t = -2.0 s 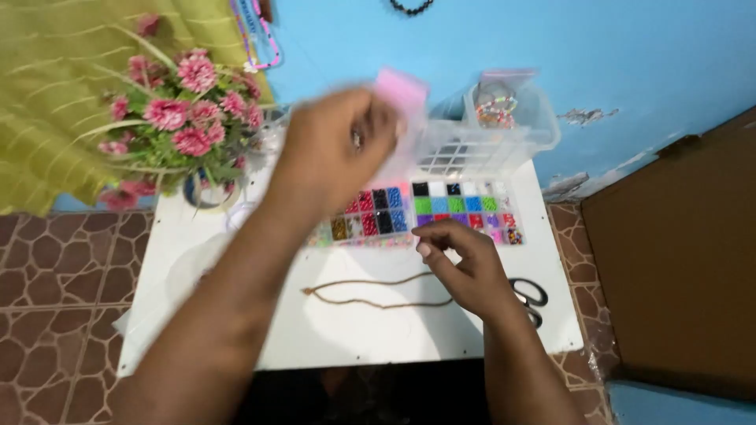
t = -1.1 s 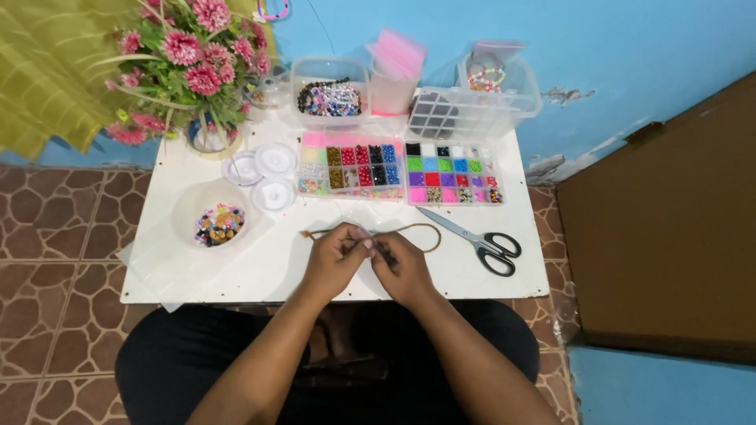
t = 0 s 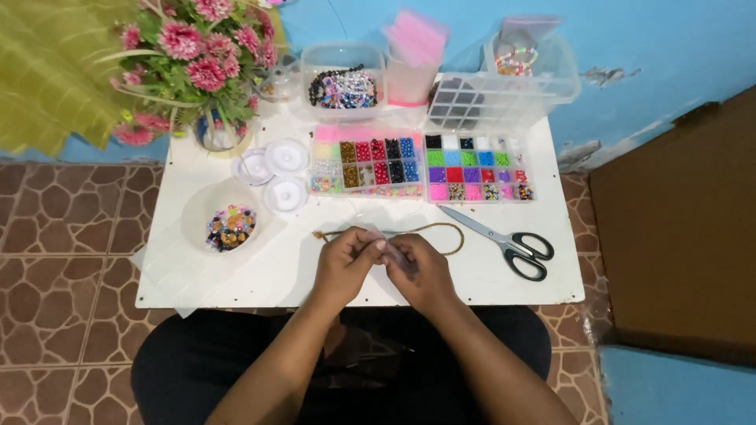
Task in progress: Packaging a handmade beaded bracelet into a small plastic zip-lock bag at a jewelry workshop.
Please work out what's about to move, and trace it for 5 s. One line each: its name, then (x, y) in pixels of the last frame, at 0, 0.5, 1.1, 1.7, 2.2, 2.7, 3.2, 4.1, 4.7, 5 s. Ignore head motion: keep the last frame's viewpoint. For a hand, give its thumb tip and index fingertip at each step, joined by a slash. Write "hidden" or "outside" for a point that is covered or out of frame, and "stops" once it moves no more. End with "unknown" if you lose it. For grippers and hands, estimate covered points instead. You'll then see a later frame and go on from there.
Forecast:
clear zip-lock bag with red seal: (383, 247) (391, 224) (405, 197) (390, 186) (397, 205) (400, 205) (403, 206) (401, 202) (399, 199) (406, 188)
left hand: (384, 243)/(382, 243) (394, 206)/(383, 207) (407, 183)/(405, 184) (408, 193)/(401, 199) (399, 194)/(400, 210) (404, 199)/(405, 217) (410, 200)/(407, 216) (405, 199)/(407, 223) (408, 195)/(410, 220) (409, 178)/(406, 197)
right hand: (385, 260)/(390, 244) (399, 214)/(393, 213) (414, 200)/(413, 194) (412, 197)/(409, 200) (411, 200)/(409, 205) (416, 203)/(416, 210) (418, 207)/(418, 213) (412, 207)/(413, 217) (415, 205)/(415, 217) (419, 203)/(419, 209)

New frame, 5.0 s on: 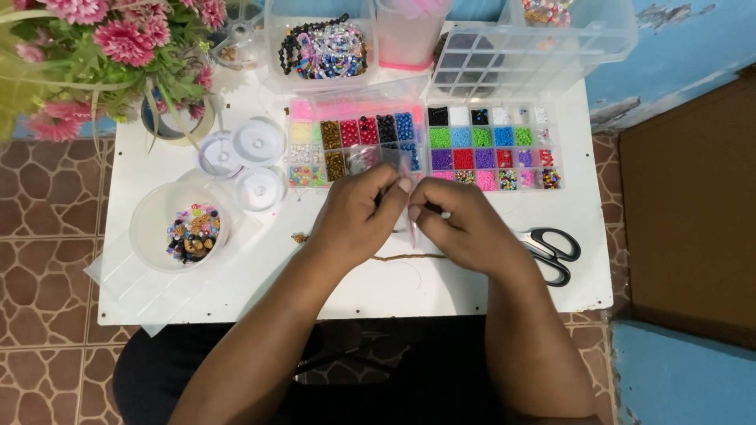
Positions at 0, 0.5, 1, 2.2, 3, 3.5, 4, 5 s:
clear zip-lock bag with red seal: (398, 191) (402, 207) (405, 207) (412, 198) (412, 185) (394, 192) (389, 209) (363, 226)
left hand: (402, 179)/(399, 203) (406, 178)/(411, 201) (407, 177)/(410, 202) (406, 172)/(414, 193) (392, 182)/(385, 192) (364, 198)/(367, 158) (439, 274)/(377, 135) (391, 281)/(388, 164)
right hand: (415, 210)/(416, 218) (414, 191)/(418, 202) (418, 185)/(416, 199) (419, 176)/(415, 191) (440, 177)/(437, 184) (441, 187)/(444, 196) (417, 200)/(418, 206) (408, 241)/(392, 240)

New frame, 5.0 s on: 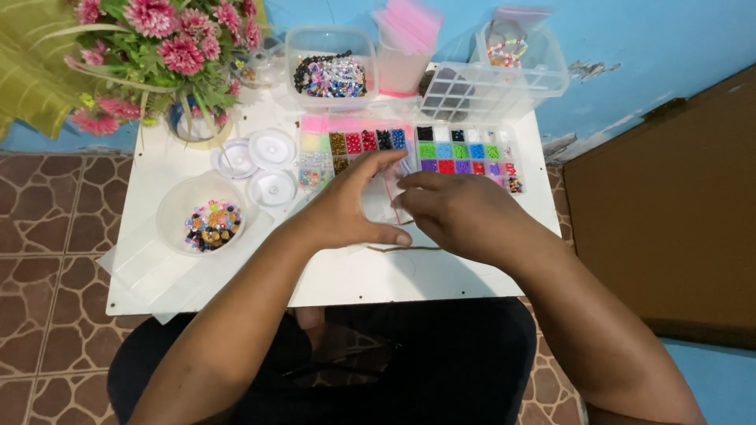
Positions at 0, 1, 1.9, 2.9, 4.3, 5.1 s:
clear zip-lock bag with red seal: (383, 201) (381, 211) (354, 207) (353, 216) (389, 207) (389, 207)
brown beaded bracelet: (386, 237) (386, 237) (386, 237) (398, 223) (451, 117) (444, 132)
left hand: (406, 244)/(402, 153) (403, 254)/(406, 170) (364, 242)/(363, 174) (372, 256)/(351, 174) (418, 227)/(370, 157) (421, 230)/(371, 155)
right hand: (419, 211)/(406, 213) (408, 225)/(403, 226) (442, 247)/(440, 227) (455, 217)/(446, 209) (512, 30)/(491, 19) (513, 53)/(492, 49)

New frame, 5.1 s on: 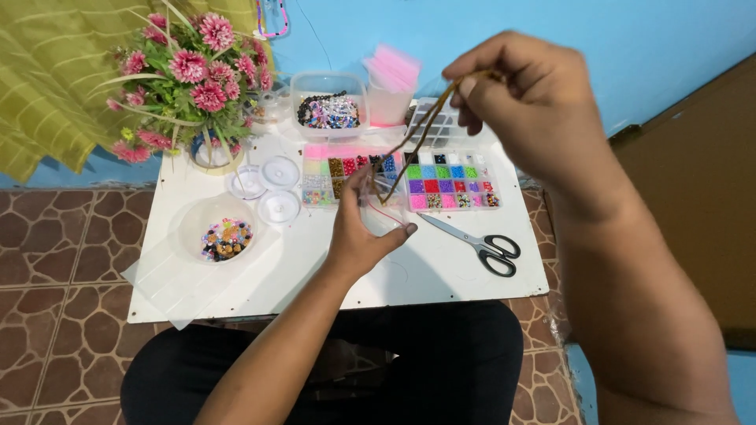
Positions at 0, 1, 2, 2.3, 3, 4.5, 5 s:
brown beaded bracelet: (419, 136) (383, 209) (387, 218) (391, 231) (384, 216) (392, 227) (390, 224)
left hand: (411, 228)/(367, 169) (414, 223)/(363, 163) (411, 221)/(350, 154) (374, 190)/(379, 183) (366, 181)/(374, 180) (381, 207)/(379, 203) (376, 200)/(376, 204)
right hand: (463, 82)/(449, 80) (393, 175)/(380, 161) (404, 197)/(394, 177) (412, 197)/(399, 186) (417, 188)/(418, 182) (409, 208)/(405, 204) (411, 207)/(411, 202)

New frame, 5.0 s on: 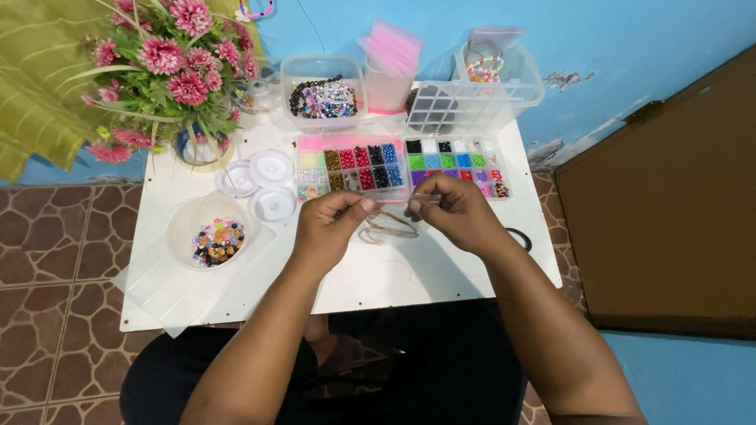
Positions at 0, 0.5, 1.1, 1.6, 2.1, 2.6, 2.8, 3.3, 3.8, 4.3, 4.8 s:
clear zip-lock bag with red seal: (390, 221) (389, 220) (391, 220) (403, 194) (410, 192) (415, 189) (433, 172) outside (503, 44) (490, 58) (489, 57)
brown beaded bracelet: (389, 227) (389, 227) (390, 225) (398, 213) (400, 206) (411, 205) (429, 187) (529, 5) (502, 49) (489, 68) (488, 63)
left hand: (373, 199)/(373, 204) (372, 199)/(374, 204) (367, 199)/(369, 202) (383, 221)/(383, 192) (383, 223)/(388, 202) (385, 224)/(391, 208) (383, 230)/(390, 220) (384, 242)/(391, 235) stops
right hand: (411, 206)/(411, 200) (410, 208)/(405, 203) (418, 201)/(415, 198) (439, 173)/(441, 176) (452, 169)/(452, 172) (441, 168)/(434, 162) (469, 132)/(462, 125) outside (530, 18)/(526, 23) (514, 41)/(510, 44) (509, 35)/(506, 28)

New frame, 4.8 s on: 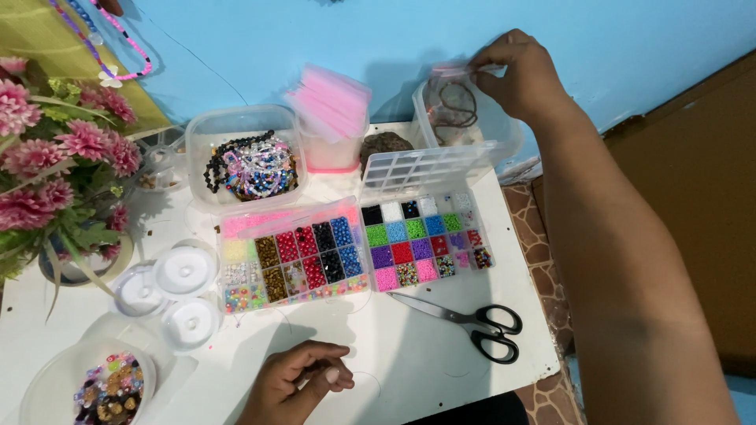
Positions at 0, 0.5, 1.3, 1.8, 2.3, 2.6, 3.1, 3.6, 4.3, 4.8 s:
clear zip-lock bag with red seal: hidden hidden hidden hidden (320, 113) (320, 114) (308, 96) (283, 291) (316, 382) (327, 386)
left hand: (334, 369)/(347, 356) (332, 369)/(346, 357) (329, 369)/(343, 353) (327, 371)/(341, 356) (326, 373)/(340, 356) (324, 373)/(338, 356) (324, 370)/(340, 355) (318, 369)/(328, 351) (277, 357)/(253, 344) (295, 363)/(281, 359)
right hand: (475, 75)/(471, 67) (497, 75)/(490, 68) (322, 151)/(314, 115) (343, 140)/(337, 124) (360, 102)/(352, 89) (356, 84)/(364, 98) (350, 46)/(349, 59) (373, 251)/(365, 244) (385, 369)/(381, 372) (383, 393)/(393, 387)

